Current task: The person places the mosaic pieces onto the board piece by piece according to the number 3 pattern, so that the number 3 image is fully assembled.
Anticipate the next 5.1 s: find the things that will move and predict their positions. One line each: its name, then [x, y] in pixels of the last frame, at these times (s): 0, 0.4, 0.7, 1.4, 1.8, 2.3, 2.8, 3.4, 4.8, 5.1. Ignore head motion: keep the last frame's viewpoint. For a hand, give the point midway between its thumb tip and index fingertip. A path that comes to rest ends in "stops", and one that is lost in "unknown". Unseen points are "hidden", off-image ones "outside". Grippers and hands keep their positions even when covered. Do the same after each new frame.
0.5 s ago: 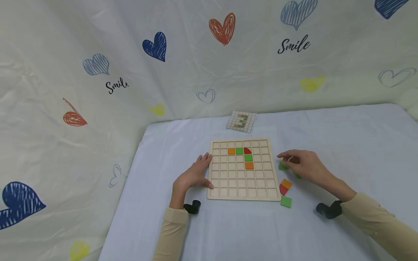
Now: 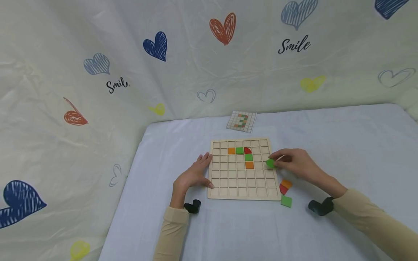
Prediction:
green square tile: [270, 164] [261, 164] [255, 164] [243, 164] stops
right hand: [278, 163] [269, 164] [262, 164] [250, 165] [247, 165] [250, 164] [264, 166] [282, 175] [304, 176] [302, 171]

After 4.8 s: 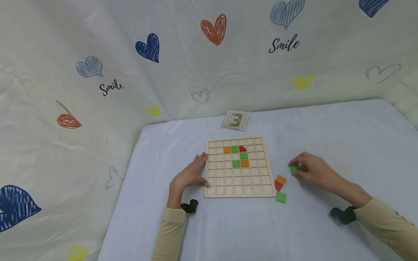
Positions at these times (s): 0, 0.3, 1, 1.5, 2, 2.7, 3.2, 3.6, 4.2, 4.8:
green square tile: [295, 168] [291, 166] [280, 166] [271, 167] [260, 167] [250, 170] [245, 171] stops
right hand: [298, 172] [295, 167] [287, 164] [277, 166] [267, 168] [257, 171] [252, 172] [254, 172] [268, 171] [284, 179]

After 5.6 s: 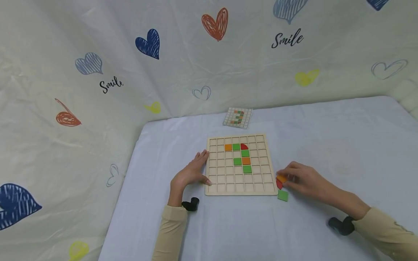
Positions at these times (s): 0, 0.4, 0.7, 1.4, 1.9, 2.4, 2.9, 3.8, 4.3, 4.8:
red quarter-circle tile: [279, 184] [280, 183] [280, 183] [278, 177] [271, 177] [256, 177] [247, 177] stops
orange square tile: [281, 178] [286, 179] [286, 179] [291, 179] stops
right hand: [287, 181] [289, 183] [285, 186] [282, 182] [276, 179] [261, 177] [253, 178] [253, 178] [268, 179] [281, 190]

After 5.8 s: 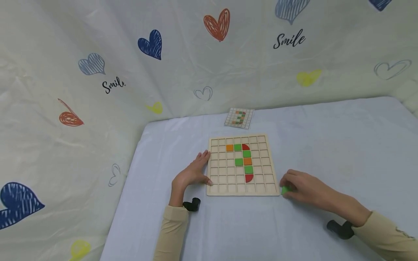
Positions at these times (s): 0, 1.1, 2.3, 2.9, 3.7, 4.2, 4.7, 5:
green square tile: [285, 190] [275, 181] [245, 176] [239, 178] stops
right hand: [289, 194] [283, 182] [253, 178] [247, 179] [256, 177] [276, 175] [293, 178] [296, 183]

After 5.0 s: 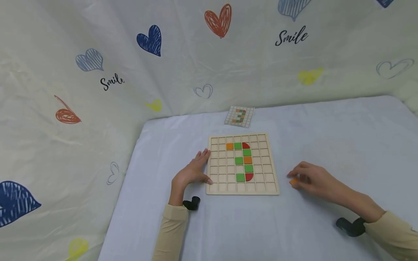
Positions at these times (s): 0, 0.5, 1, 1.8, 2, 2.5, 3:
orange square tile: [294, 182] [294, 181] [287, 179] [270, 175] [264, 176] [253, 173] hidden
right hand: [296, 182] [296, 184] [292, 179] [278, 178] [272, 178] [260, 176] unknown

